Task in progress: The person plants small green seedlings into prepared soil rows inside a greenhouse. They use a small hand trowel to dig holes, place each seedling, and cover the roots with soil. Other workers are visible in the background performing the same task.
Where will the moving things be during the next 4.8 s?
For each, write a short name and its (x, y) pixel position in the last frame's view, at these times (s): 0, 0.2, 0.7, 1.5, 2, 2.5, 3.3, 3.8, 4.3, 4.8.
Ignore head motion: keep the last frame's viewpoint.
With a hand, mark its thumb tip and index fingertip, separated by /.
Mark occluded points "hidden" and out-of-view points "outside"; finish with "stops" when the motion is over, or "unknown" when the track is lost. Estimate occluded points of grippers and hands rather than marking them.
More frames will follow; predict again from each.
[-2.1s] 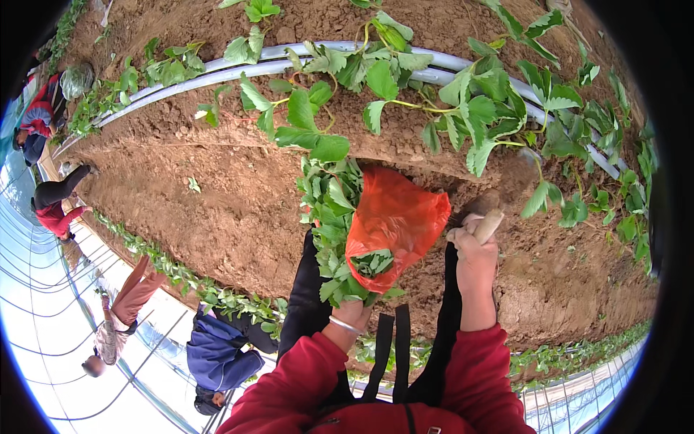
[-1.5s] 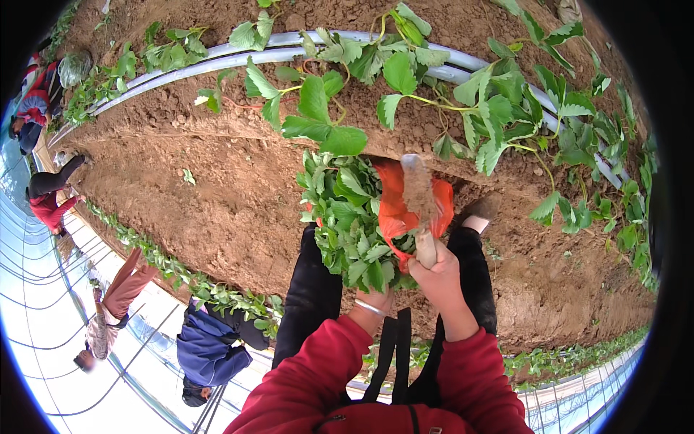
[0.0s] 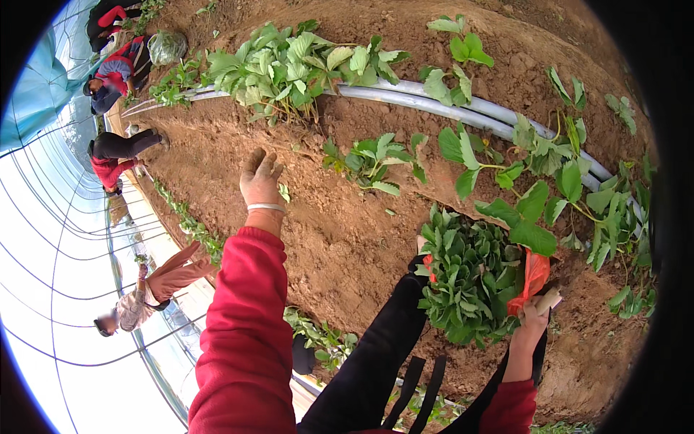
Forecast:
hand trowel with wooden handle: (549, 301) (551, 298) (567, 318) (348, 188) (342, 164) (336, 184) (336, 211) (371, 204) (380, 171) (386, 122)
small green seedling: (363, 163) (363, 163) (315, 260) (330, 238) (328, 194) (320, 213) (326, 215) (316, 216) (312, 229) (328, 226)
left hand: (268, 158)/(257, 149) (353, 189)/(335, 160) (330, 265)/(331, 250) (317, 257)/(323, 246) (315, 257)/(304, 255) (335, 243)/(337, 241) (340, 239)/(345, 234) (336, 234)/(335, 228) (339, 233)/(329, 221) (331, 232)/(323, 221)
right hand: (529, 302)/(535, 303) (531, 301)/(537, 302) (544, 328)/(544, 334) (352, 236)/(355, 222) (346, 218)/(347, 202) (343, 239)/(342, 223) (350, 247)/(346, 231) (387, 241)/(397, 220) (391, 204)/(411, 211) (407, 159)/(402, 117)

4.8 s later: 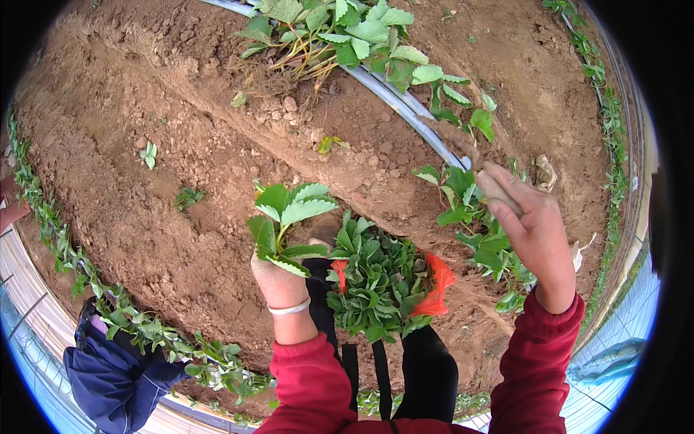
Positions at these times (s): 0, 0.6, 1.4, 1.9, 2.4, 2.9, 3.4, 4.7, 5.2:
hand trowel with wooden handle: (475, 163) (447, 167) (428, 158) (434, 167) (440, 164) (433, 172) (421, 167) (424, 305) (419, 330)
small green seedling: (288, 222) (282, 180) (402, 133) (434, 144) (425, 136) (443, 135) (445, 131) (438, 135) (454, 141)
left hand: (296, 231)/(281, 214) (311, 216)/(290, 199) (380, 155)/(350, 141) (394, 152)/(374, 138) (381, 152)/(369, 143) (392, 153)/(386, 147) (401, 153)/(387, 143) (377, 161)/(364, 138) (424, 345)/(426, 335)
right hand: (493, 202)/(493, 170) (461, 183)/(452, 165) (446, 182)/(437, 173) (453, 192)/(441, 176) (461, 193)/(453, 180) (445, 200)/(440, 175) (424, 196)/(423, 173) (431, 344)/(429, 327) (420, 372)/(420, 379)

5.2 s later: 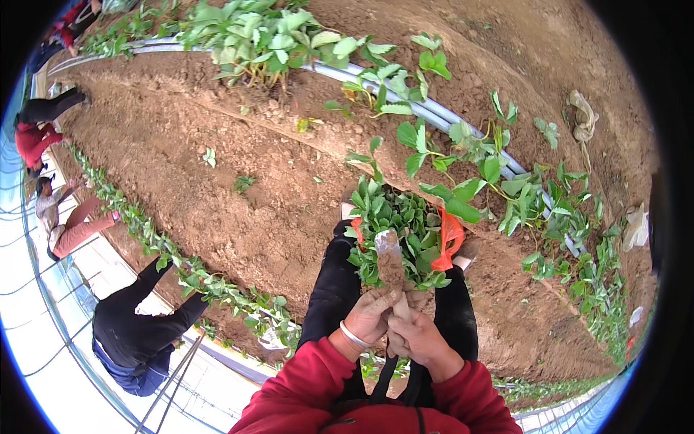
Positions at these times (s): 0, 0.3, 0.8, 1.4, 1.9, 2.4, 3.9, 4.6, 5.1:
hand trowel with wooden handle: (394, 277) (322, 338) (120, 347) (148, 179) (240, 185) (326, 112) (191, 61) (246, 156) (254, 147)
large bunch of seedlings: (260, 41) (260, 41) (260, 41) (260, 41) (260, 41) (260, 41) (158, 38) stops
left hand: (393, 290)/(411, 286) (326, 328)/(357, 322) (148, 306)/(155, 297) (113, 242)/(110, 231) (95, 183)/(96, 194) (188, 126)/(187, 99) (165, 74)/(168, 66) (205, 120)/(213, 112) (238, 32)/(240, 38)
right hand: (391, 320)/(393, 328) (330, 379)/(341, 389) (148, 388)/(160, 396) (154, 220)/(163, 231) (226, 204)/(226, 216) (281, 124)/(304, 119) (170, 92)/(181, 76) (212, 175)/(224, 165) (218, 161)/(227, 152)

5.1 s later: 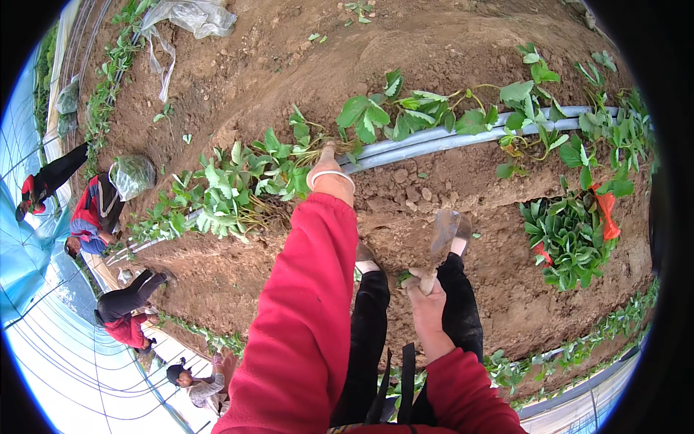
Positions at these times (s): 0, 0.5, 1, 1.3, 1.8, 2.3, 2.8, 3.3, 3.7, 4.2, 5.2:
hand trowel with wooden handle: (438, 250) (439, 255) (457, 182) (465, 175) (478, 164) hidden hidden outside outside outside outside
broad-leaved seedling with long roots: (298, 161) (323, 194) (369, 253) (436, 193) (381, 157) (348, 246) (338, 220) (358, 218) (376, 216) (356, 258) (339, 245)
left hand: (326, 145)/(330, 150) (322, 218)/(327, 202) (396, 263)/(392, 249) (445, 212)/(441, 196) (402, 174)/(402, 159) (381, 244)/(382, 233) (373, 217)/(375, 210) (409, 234)/(410, 219) (406, 219)/(401, 209) (396, 257)/(388, 244) (383, 251)/(371, 233)
right hand: (411, 285)/(413, 271) (416, 287)/(417, 277) (467, 209)/(471, 195) (478, 168)/(486, 165) (463, 165)/(475, 164) unknown

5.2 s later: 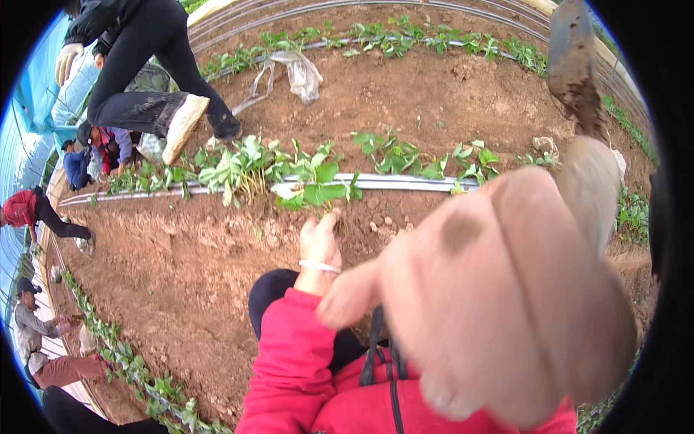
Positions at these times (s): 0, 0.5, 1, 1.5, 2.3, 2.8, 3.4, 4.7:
hand trowel with wooden handle: (586, 125) (448, 206) (426, 213) (473, 197) (427, 204) (430, 196) (420, 197) (407, 211)
broad-leaved seedling with long roots: (317, 184) (344, 200) (323, 206) (336, 196) (326, 193) (333, 180) (332, 182) (362, 201)
left hand: (341, 215)/(335, 210) (359, 222)/(348, 216) (346, 222)/(346, 221) (351, 219)/(342, 210) (347, 209)/(347, 208) (353, 209)/(349, 206) (356, 212)/(355, 202) (377, 212)/(376, 209)
right hand: (564, 344)/(521, 338) (425, 234)/(420, 233) (439, 219)/(420, 224) (484, 217)/(482, 201) (447, 209)/(446, 210) (445, 198)/(448, 201) (439, 200)/(434, 201) (423, 220)/(424, 222)

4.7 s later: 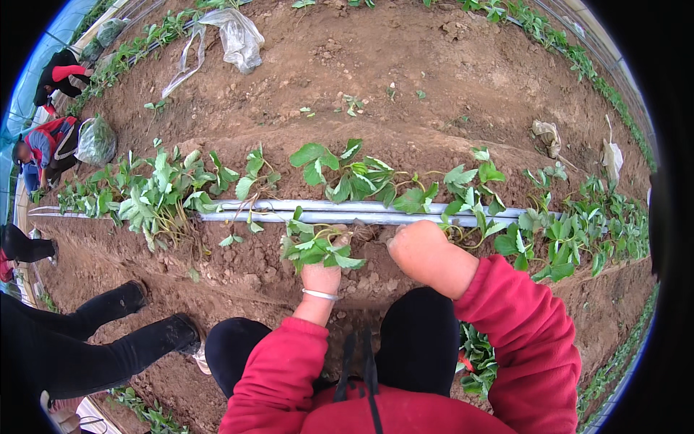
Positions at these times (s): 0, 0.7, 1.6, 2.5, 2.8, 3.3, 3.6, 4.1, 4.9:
hand trowel with wooden handle: (386, 239) (401, 254) (396, 251) (463, 280) (471, 273) (464, 265) (463, 265) (448, 262) (430, 256)
broad-leaved seedling with long roots: (319, 247) (365, 259) (367, 243) (380, 241) stops
left hand: (344, 240)/(342, 232) (368, 246)/(372, 239) (364, 245)/(364, 239) (316, 222)/(316, 211) (254, 199)/(268, 187) (262, 203)/(274, 194) (244, 173)/(245, 151) (237, 191)/(232, 188) (265, 204)/(269, 198)
right hand: (407, 255)/(408, 255) (416, 270)/(414, 265) (414, 275)/(406, 254) (472, 318)/(473, 290) (485, 317)/(486, 288) (477, 307)/(477, 283) (477, 303)/(478, 277) (466, 299)/(464, 275) (448, 295)/(446, 272)

